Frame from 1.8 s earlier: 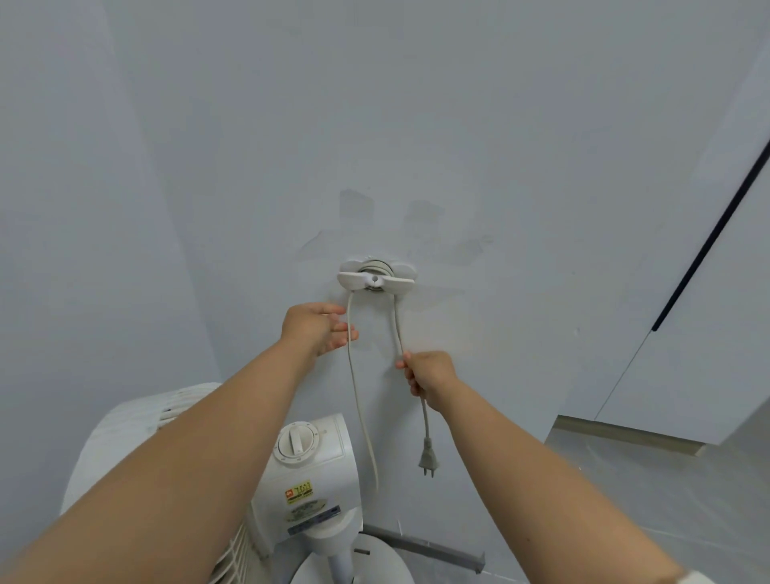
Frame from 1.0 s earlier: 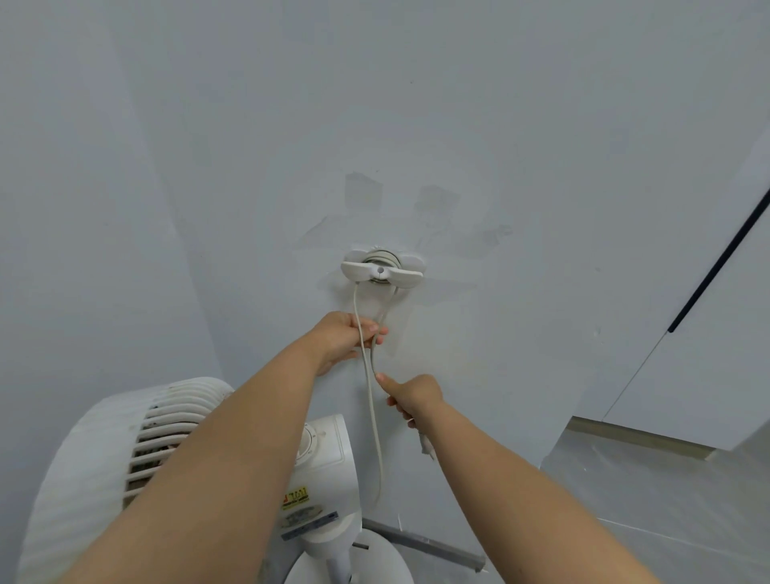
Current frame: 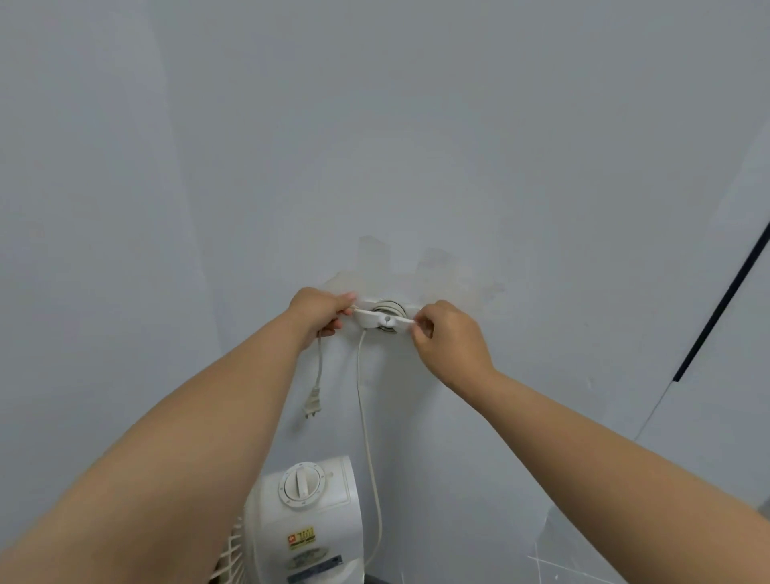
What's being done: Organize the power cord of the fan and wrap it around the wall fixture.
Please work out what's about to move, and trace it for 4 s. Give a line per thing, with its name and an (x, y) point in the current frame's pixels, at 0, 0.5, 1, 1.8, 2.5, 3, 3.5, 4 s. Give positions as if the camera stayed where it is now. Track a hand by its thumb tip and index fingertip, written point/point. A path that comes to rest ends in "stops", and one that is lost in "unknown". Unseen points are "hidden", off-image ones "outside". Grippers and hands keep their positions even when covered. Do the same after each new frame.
white fan power cord with plug: (389, 308) (389, 307) (385, 330) (390, 308) stops
left hand: (355, 297)/(350, 312) (346, 284)/(349, 298) (366, 290)/(360, 305) (365, 346)/(365, 351) (351, 332)/(379, 293) (355, 333)/(385, 298) (357, 371)/(360, 378) (349, 363)/(354, 368)
right hand: (419, 319)/(418, 325) (438, 326)/(428, 327) (374, 301)/(369, 306) (443, 305)/(450, 310) (463, 307)/(474, 323) (435, 365)/(427, 380) (416, 361)/(417, 392) (406, 373)/(409, 402)

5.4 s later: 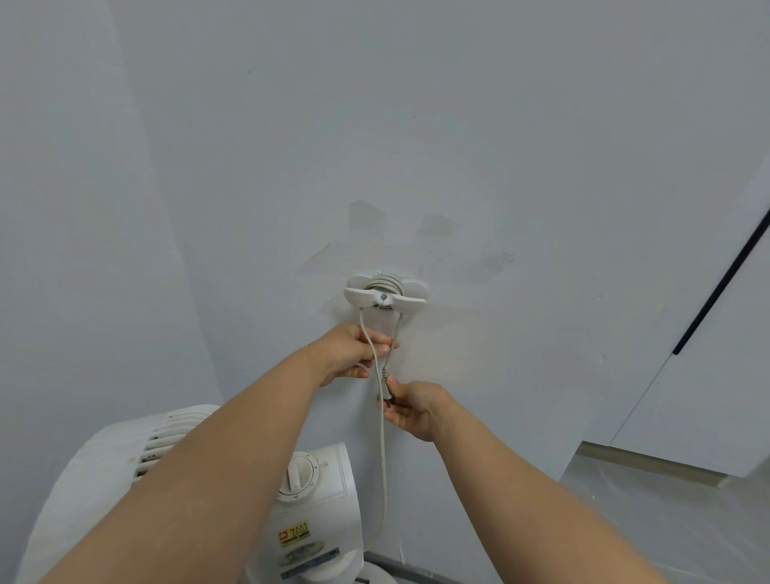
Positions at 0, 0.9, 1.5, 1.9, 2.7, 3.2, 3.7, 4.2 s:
left hand: (389, 350)/(398, 346) (351, 296)/(325, 316) (332, 283)/(316, 285) (342, 264)/(331, 243) (329, 266)/(344, 239) (317, 274)/(340, 259) (354, 293)/(369, 266) (365, 300)/(389, 260)
right hand: (382, 382)/(380, 390) (426, 307)/(430, 301) (412, 297)/(425, 306) (412, 296)/(413, 287) (369, 237)/(370, 232) (381, 241)/(384, 245) (413, 261)/(420, 270) (427, 282)/(427, 292)

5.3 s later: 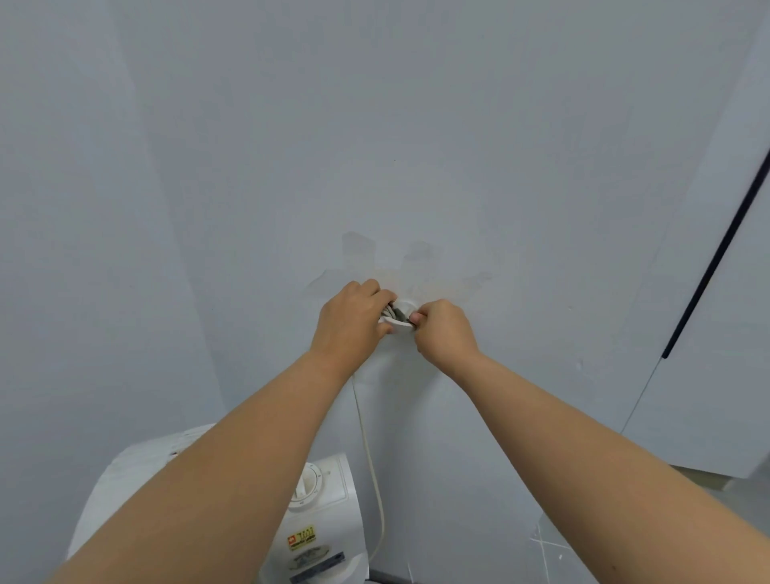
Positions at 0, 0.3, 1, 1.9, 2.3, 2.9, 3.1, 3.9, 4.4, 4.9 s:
white fan power cord with plug: (393, 312) (394, 311) (392, 314) (392, 309) (394, 309) (378, 305) stops
left hand: (390, 335)/(389, 304) (390, 333)/(390, 306) (387, 336)/(390, 304) (392, 316)/(390, 304) (389, 315)/(389, 299) (329, 323)/(355, 295) (324, 321)/(347, 293) (324, 314)/(343, 289) (339, 318)/(358, 295) (352, 314)/(366, 288)
right hand: (421, 321)/(419, 338) (423, 324)/(422, 334) (413, 311)/(407, 313) (408, 319)/(413, 336) (407, 320)/(411, 339) (408, 305)/(415, 316) (412, 301)/(418, 303) (435, 286)/(426, 304) (415, 304)/(412, 296) (406, 306)/(407, 311)

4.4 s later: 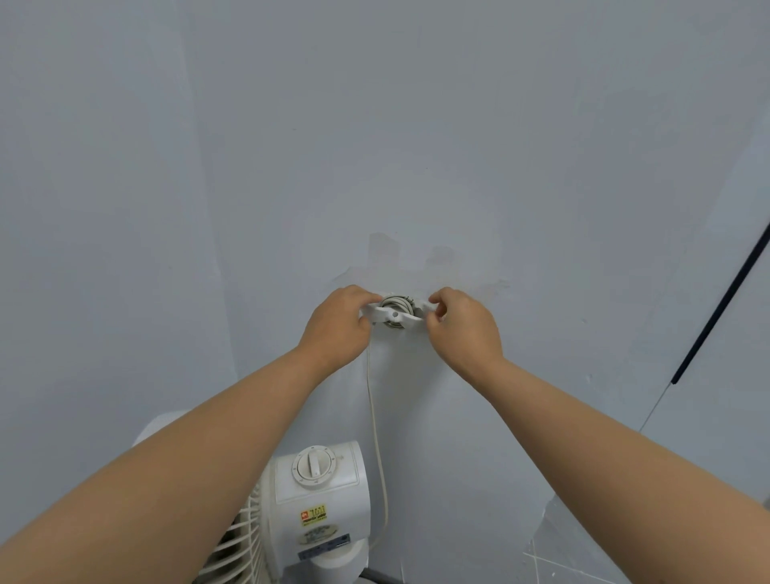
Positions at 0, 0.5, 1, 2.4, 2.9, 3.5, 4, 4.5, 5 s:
left hand: (361, 313)/(380, 293) (373, 310)/(388, 287) (370, 317)/(385, 290) (367, 372)/(374, 367) (354, 322)/(366, 329) (368, 336)/(384, 337) (357, 364)/(396, 356) (390, 349)/(389, 339) (388, 321)/(389, 318)
right hand: (434, 306)/(431, 298) (425, 308)/(426, 312) (428, 295)/(428, 299) (400, 355)/(395, 356) (427, 376)/(416, 373) (425, 380)/(395, 363) (417, 371)/(389, 369) (421, 336)/(416, 329) (409, 289)/(395, 279)

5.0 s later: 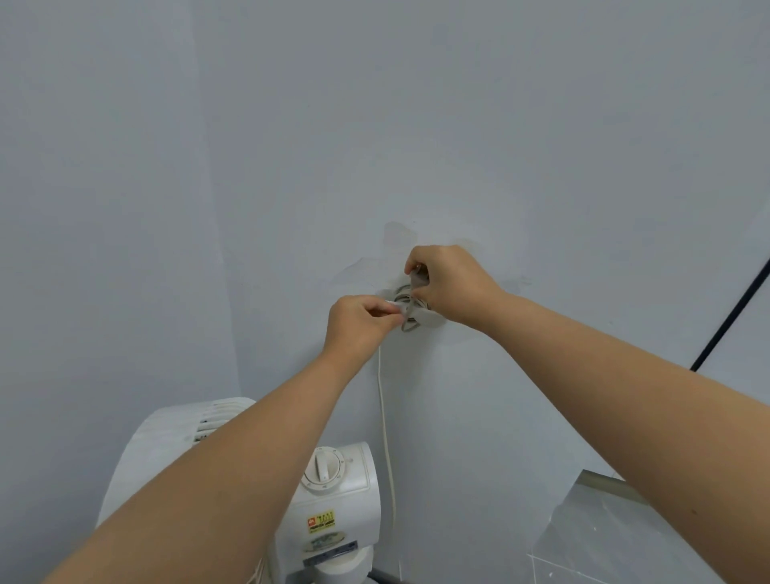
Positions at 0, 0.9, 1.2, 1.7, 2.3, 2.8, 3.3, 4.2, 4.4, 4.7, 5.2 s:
left hand: (401, 316)/(403, 312) (406, 290)/(410, 293) (405, 289)/(405, 290) (400, 287)/(403, 290) (401, 282)/(409, 285) (402, 290)/(409, 285) (403, 289)/(408, 285) (417, 293)/(407, 291) (416, 299)/(406, 290) (411, 304)/(406, 289) (411, 294)/(407, 291)
right hand: (425, 283)/(411, 271) (422, 279)/(419, 257) (417, 315)/(423, 313) (415, 327)/(423, 324) (420, 321)/(425, 321) (417, 317)/(420, 313) (412, 312)/(414, 307) (411, 310)/(423, 296) (409, 308)/(423, 296) (408, 310)/(424, 299) (413, 312)/(427, 300)

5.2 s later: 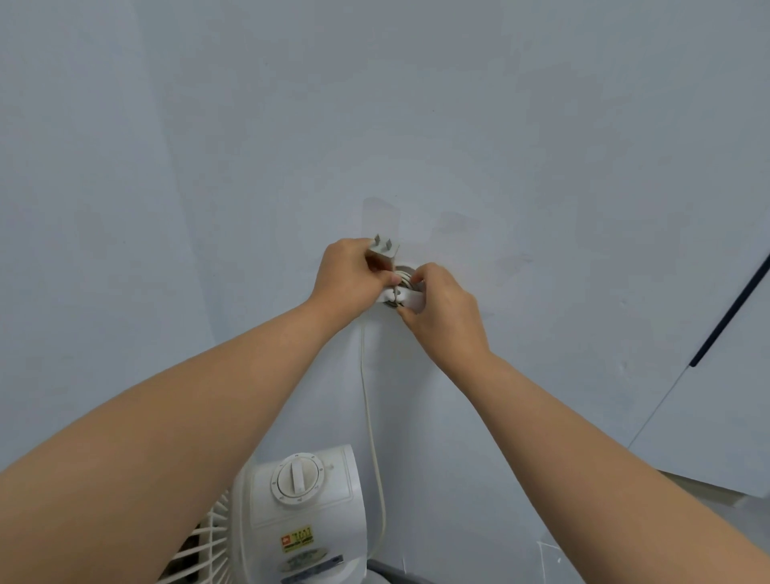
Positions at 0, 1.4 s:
left hand: (396, 278)/(392, 275) (395, 241)/(386, 252)
right hand: (400, 299)/(415, 285) (395, 277)/(417, 279)

